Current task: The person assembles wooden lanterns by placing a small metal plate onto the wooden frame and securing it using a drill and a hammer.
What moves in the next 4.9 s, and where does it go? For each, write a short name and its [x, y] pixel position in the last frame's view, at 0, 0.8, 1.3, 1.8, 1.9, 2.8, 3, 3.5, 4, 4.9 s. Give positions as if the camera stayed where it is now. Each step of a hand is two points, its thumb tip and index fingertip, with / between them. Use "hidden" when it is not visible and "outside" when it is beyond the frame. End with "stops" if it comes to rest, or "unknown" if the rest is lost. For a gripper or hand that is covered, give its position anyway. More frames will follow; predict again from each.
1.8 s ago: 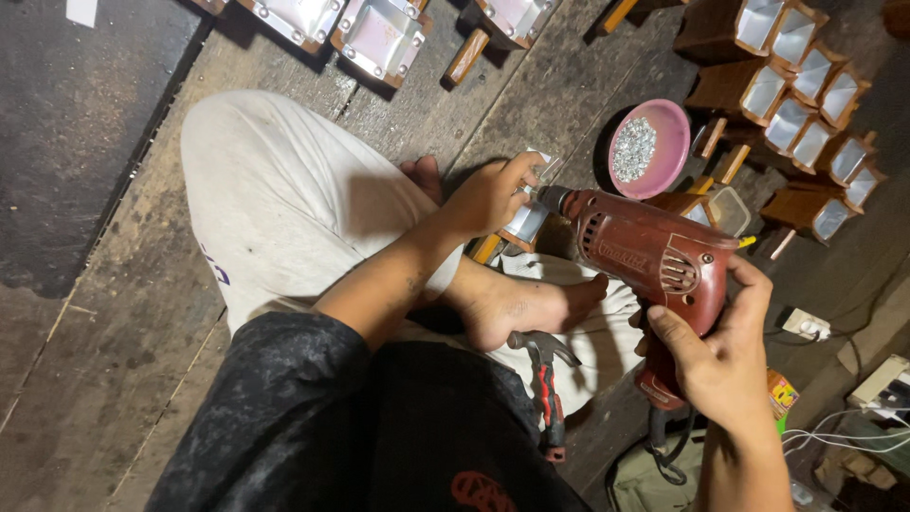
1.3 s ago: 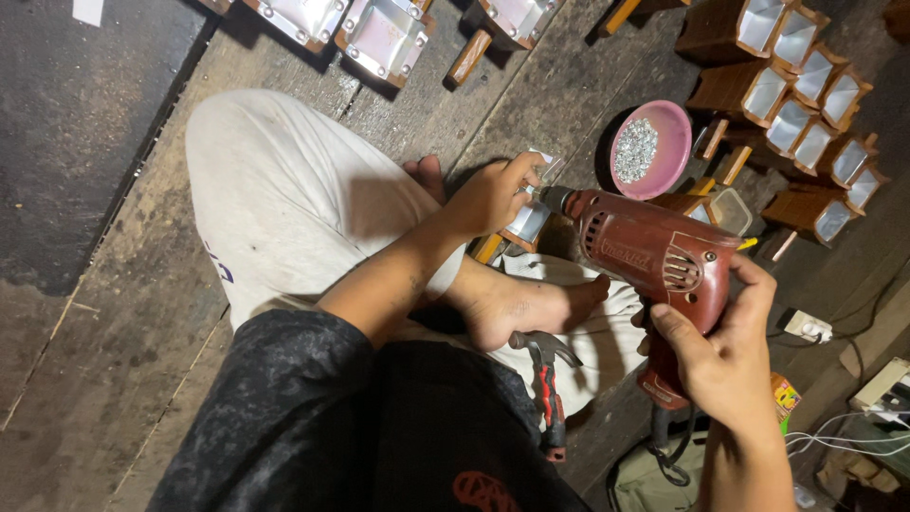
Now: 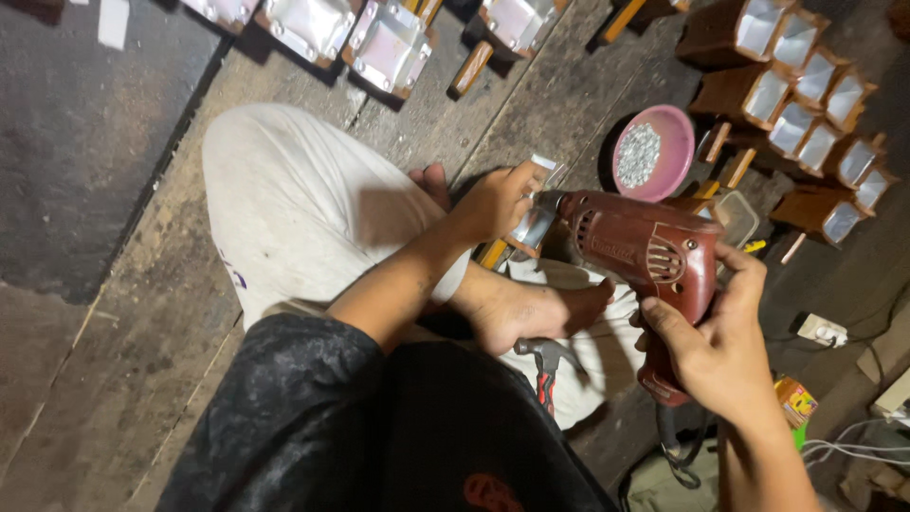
red electric drill: [643, 253] [706, 440] [673, 428] [638, 415] stops
right hand: [655, 309]/[709, 256] [682, 465]/[667, 428] unknown

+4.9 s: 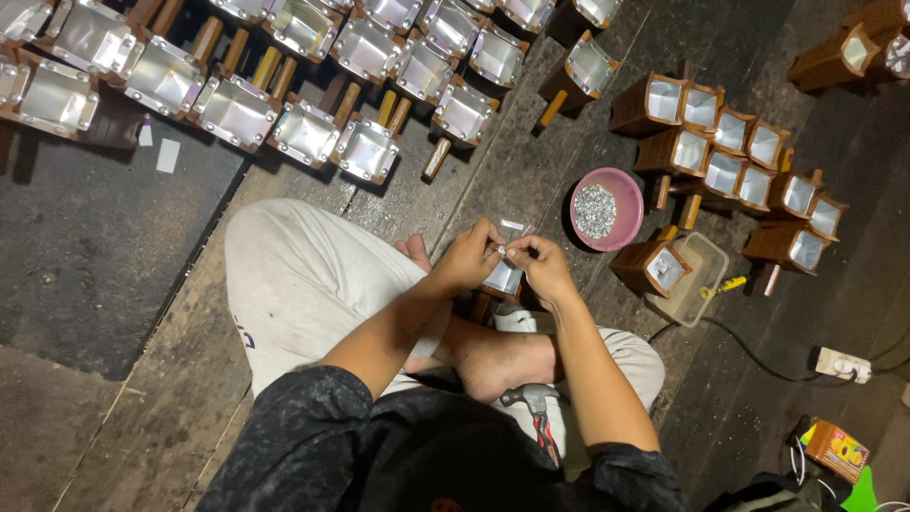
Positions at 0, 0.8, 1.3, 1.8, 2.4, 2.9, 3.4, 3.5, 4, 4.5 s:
claw hammer with red and black handle: [542, 424] [542, 424] [542, 424] [545, 442] [535, 293] [539, 291] [540, 291] [526, 288] [586, 338] [555, 418]
right hand: [506, 251]/[504, 246] [504, 251]/[504, 246] [530, 276]/[544, 271] [542, 460]/[555, 454] [516, 309]/[537, 292] [519, 305]/[539, 300] [522, 303]/[538, 296] [517, 301]/[530, 293] [566, 355]/[588, 343] [546, 439]/[569, 401]

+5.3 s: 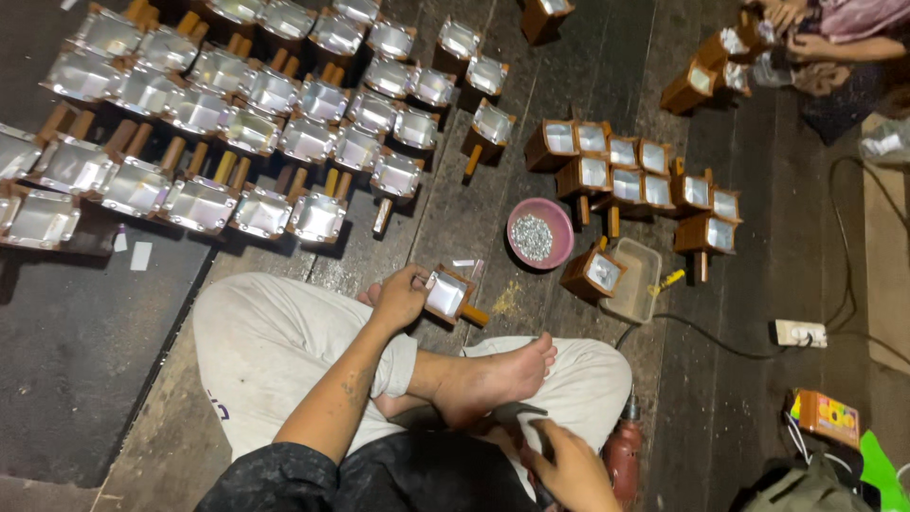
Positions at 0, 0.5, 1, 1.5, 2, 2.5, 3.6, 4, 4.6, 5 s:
small metal plate: [464, 263] [464, 263] [464, 263] [452, 272] [438, 282] [445, 281] stops
left hand: [419, 290]/[429, 282] [418, 299]/[426, 269] [432, 294]/[431, 266] [431, 292]/[430, 272] [436, 290]/[436, 265] [437, 283]/[444, 268] [438, 285]/[445, 269] [444, 284]/[449, 263] stops
right hand: [525, 450]/[529, 424] [549, 368]/[555, 354] [471, 270]/[467, 254] [471, 252]/[474, 254] [450, 284]/[453, 285] [451, 287]/[454, 279] [451, 285]/[454, 282] [453, 281]/[454, 279] [599, 349]/[618, 335] [603, 491]/[603, 490]

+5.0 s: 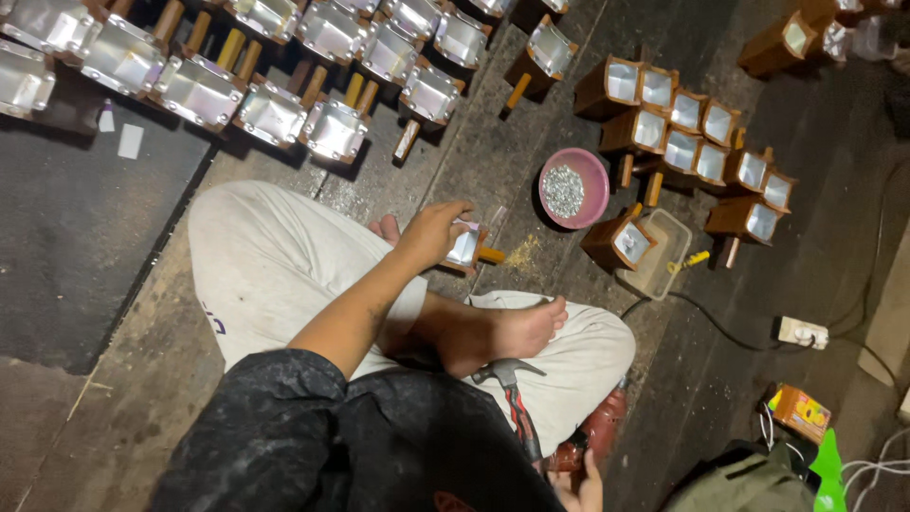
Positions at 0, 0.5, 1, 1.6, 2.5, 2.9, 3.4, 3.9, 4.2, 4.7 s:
red electric drill: [603, 422] [679, 430] [640, 288] [563, 246] [560, 247] [555, 247] [539, 236] [539, 236] [540, 239] [612, 274]
right hand: [577, 448]/[576, 446] [671, 460]/[682, 439] [651, 348]/[702, 298] [583, 299]/[618, 240] [580, 299]/[615, 240] [570, 295]/[607, 237] [557, 282]/[586, 220] [555, 283]/[584, 220] [557, 284]/[583, 223] [620, 324]/[667, 268]

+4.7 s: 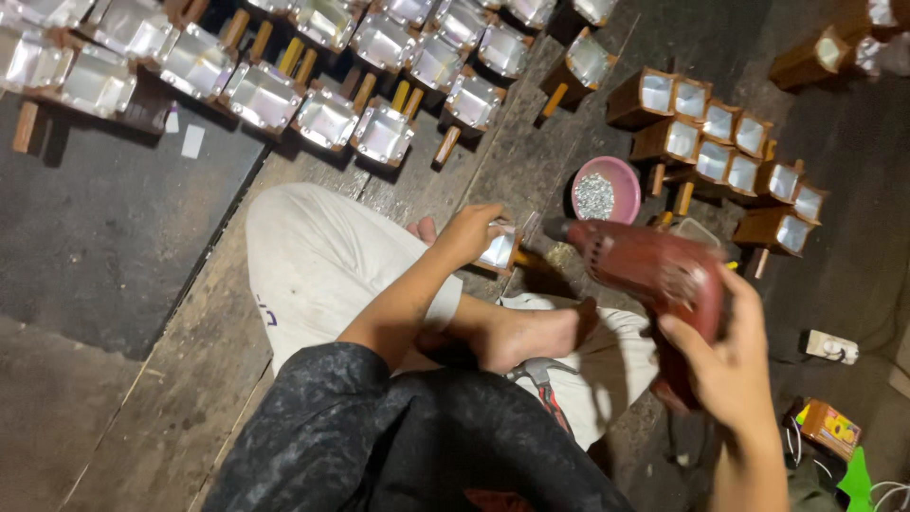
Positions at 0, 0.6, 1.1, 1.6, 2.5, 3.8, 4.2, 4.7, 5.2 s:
red electric drill: [660, 274] [657, 439] [633, 409] stops
right hand: [669, 323]/[716, 270] [656, 474]/[635, 449] [612, 462]/[599, 462] [635, 243]/[643, 233] [608, 201]/[607, 200] [539, 230]/[542, 216] [509, 232]/[510, 215] [508, 229]/[514, 213] [540, 285]/[554, 288]

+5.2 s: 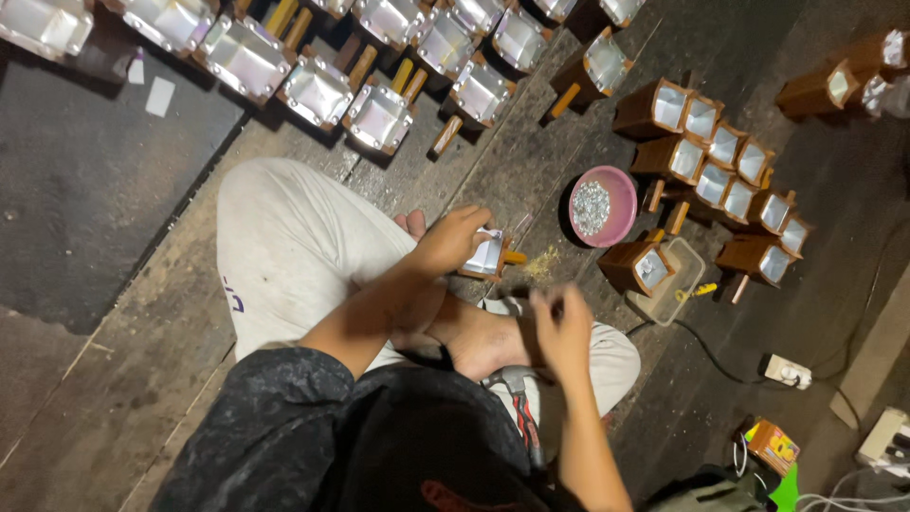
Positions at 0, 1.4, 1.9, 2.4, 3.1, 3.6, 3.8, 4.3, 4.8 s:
claw hammer with red and black handle: [522, 410] [540, 285] [538, 281] [537, 284] [535, 271] [515, 274] [533, 282] [520, 415] [505, 412]
left hand: [490, 237]/[489, 230] [494, 240]/[486, 232] [493, 238]/[483, 232] [495, 242]/[476, 240] [492, 238]/[476, 236] [491, 243]/[476, 239] [490, 244]/[477, 238] [499, 245]/[500, 241] [503, 250]/[499, 246]
right hand: [529, 300]/[542, 305] [520, 291]/[535, 284] [520, 295]/[532, 284] [521, 298]/[533, 284] [520, 289]/[530, 275] [517, 296]/[526, 282] [526, 302]/[537, 289] [511, 437]/[536, 399] [576, 467]/[599, 480]

